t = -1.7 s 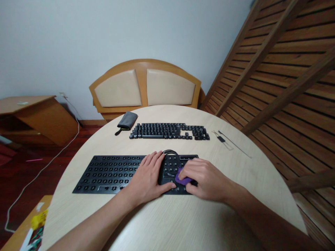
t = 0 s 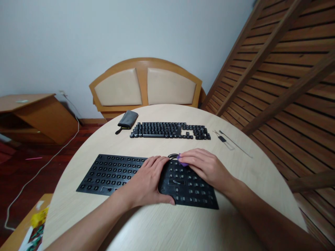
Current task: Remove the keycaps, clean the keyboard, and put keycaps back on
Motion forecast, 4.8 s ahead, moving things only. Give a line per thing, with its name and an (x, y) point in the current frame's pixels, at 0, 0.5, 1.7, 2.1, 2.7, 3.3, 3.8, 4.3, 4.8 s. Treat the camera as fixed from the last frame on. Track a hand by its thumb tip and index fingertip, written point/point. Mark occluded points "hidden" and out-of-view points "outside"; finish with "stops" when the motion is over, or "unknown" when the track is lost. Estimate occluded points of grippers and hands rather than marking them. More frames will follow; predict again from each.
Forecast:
purple cleaning cloth: (183, 160) (176, 180) (179, 179) (190, 179) (197, 206) (202, 192) (205, 177) (195, 163) (196, 161)
left hand: (178, 207)/(174, 160) (172, 210)/(173, 163) (172, 209)/(172, 162) (171, 208)/(172, 162) (170, 208)/(172, 161) (167, 204)/(168, 160) (167, 203)/(168, 160) (167, 205)/(168, 160) (168, 207)/(169, 160)
right hand: (187, 164)/(179, 163) (177, 182)/(172, 184) (181, 179)/(173, 179) (187, 180)/(180, 181) (199, 212)/(192, 211) (208, 194)/(200, 197) (205, 177)/(199, 178) (198, 164)/(188, 164) (202, 160)/(192, 160)

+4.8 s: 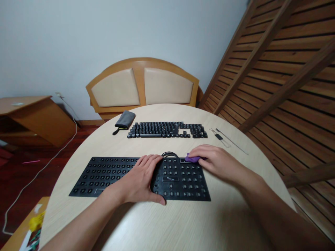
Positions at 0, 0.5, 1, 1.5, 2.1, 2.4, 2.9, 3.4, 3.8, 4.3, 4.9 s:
purple cleaning cloth: (193, 159) (206, 164) (209, 177) (213, 189) (189, 163) (183, 162) (182, 159) (183, 162) (179, 161) (179, 166) (186, 191)
right hand: (199, 157)/(189, 158) (210, 166)/(202, 166) (214, 180)/(212, 183) (217, 195)/(219, 197) (187, 165)/(181, 164) (183, 163)/(176, 161) (180, 160)/(174, 159) (182, 164)/(176, 163) (181, 164)/(176, 165) (182, 173)/(180, 175) (182, 197)/(180, 200)

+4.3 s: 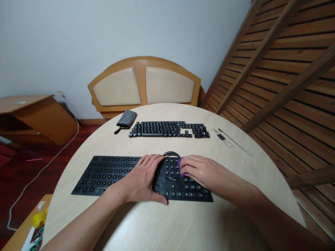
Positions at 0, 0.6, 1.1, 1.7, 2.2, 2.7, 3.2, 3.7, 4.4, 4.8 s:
purple cleaning cloth: (181, 167) (188, 192) (178, 165) (190, 151) (185, 159) (184, 160) (186, 162) (187, 162) (184, 157) (186, 159)
black keyboard base without keycaps: (143, 177) (143, 177) (149, 179) (153, 180) stops
left hand: (167, 202)/(167, 159) (167, 202)/(168, 159) (176, 206)/(174, 161) (173, 203)/(173, 160) (176, 206)/(173, 160) stops
right hand: (184, 174)/(181, 176) (184, 198)/(182, 201) (179, 165)/(174, 162) (193, 152)/(187, 154) (190, 161)/(183, 164) (189, 164)/(182, 165) (184, 163)/(183, 164) (185, 163)/(182, 161) (188, 162)/(181, 162) (187, 164)/(182, 164)

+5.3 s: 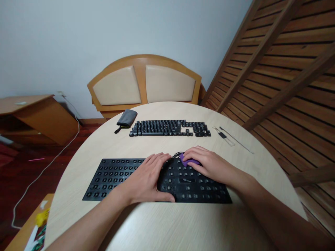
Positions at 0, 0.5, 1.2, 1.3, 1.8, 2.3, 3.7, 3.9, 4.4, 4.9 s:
purple cleaning cloth: (188, 160) (197, 161) (187, 165) (183, 170) (184, 171) (185, 170) (188, 155) (187, 164) (184, 168) (174, 167)
black keyboard base without keycaps: (157, 179) (166, 176) stops
left hand: (175, 204)/(173, 157) (171, 200)/(170, 156) (171, 201)/(171, 157) (171, 200)/(171, 156) (170, 200)/(171, 156) (168, 198)/(180, 165) (168, 198)/(178, 162) (169, 198)/(174, 158) (171, 200)/(172, 156) (172, 201)/(170, 165)
right hand: (187, 164)/(183, 164) (196, 161)/(190, 160) (188, 172)/(185, 170) (185, 179)/(186, 179) (184, 172)/(181, 164) (191, 170)/(192, 170) (192, 157)/(186, 153) (189, 167)/(182, 162) (183, 173)/(178, 167) (181, 169)/(172, 167)

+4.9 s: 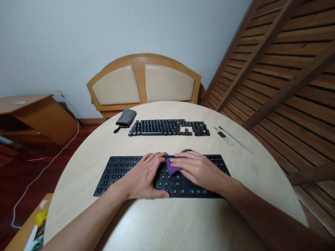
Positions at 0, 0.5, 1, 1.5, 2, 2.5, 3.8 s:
purple cleaning cloth: (173, 166) (173, 177) (181, 173) (176, 169) (170, 170) (173, 172) (156, 168)
left hand: (171, 200)/(169, 164) (171, 200)/(169, 162) (171, 200)/(170, 162) (170, 171)/(171, 167) (166, 174)/(174, 170) (170, 173)/(177, 169) (153, 167)/(161, 168)
right hand: (180, 168)/(171, 167) (178, 179)/(172, 180) (183, 176)/(176, 175) (178, 168)/(173, 164) (187, 167)/(182, 154) (188, 189)/(178, 158) (189, 190)/(178, 158)

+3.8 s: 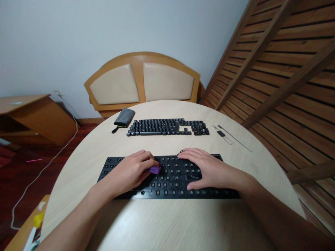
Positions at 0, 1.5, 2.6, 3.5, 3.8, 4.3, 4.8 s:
purple cleaning cloth: (154, 169) (159, 177) (158, 180) (156, 178) (154, 179) (146, 178) (135, 177)
black keyboard base without keycaps: (164, 176) (169, 173) stops
left hand: (152, 168)/(159, 169) (159, 174)/(164, 174) (156, 183)/(161, 179) (152, 182)/(154, 178) (152, 183)/(155, 181) (141, 180)/(146, 180) (129, 181)/(136, 180)
right hand: (188, 190)/(177, 158) (193, 186)/(181, 156) stops

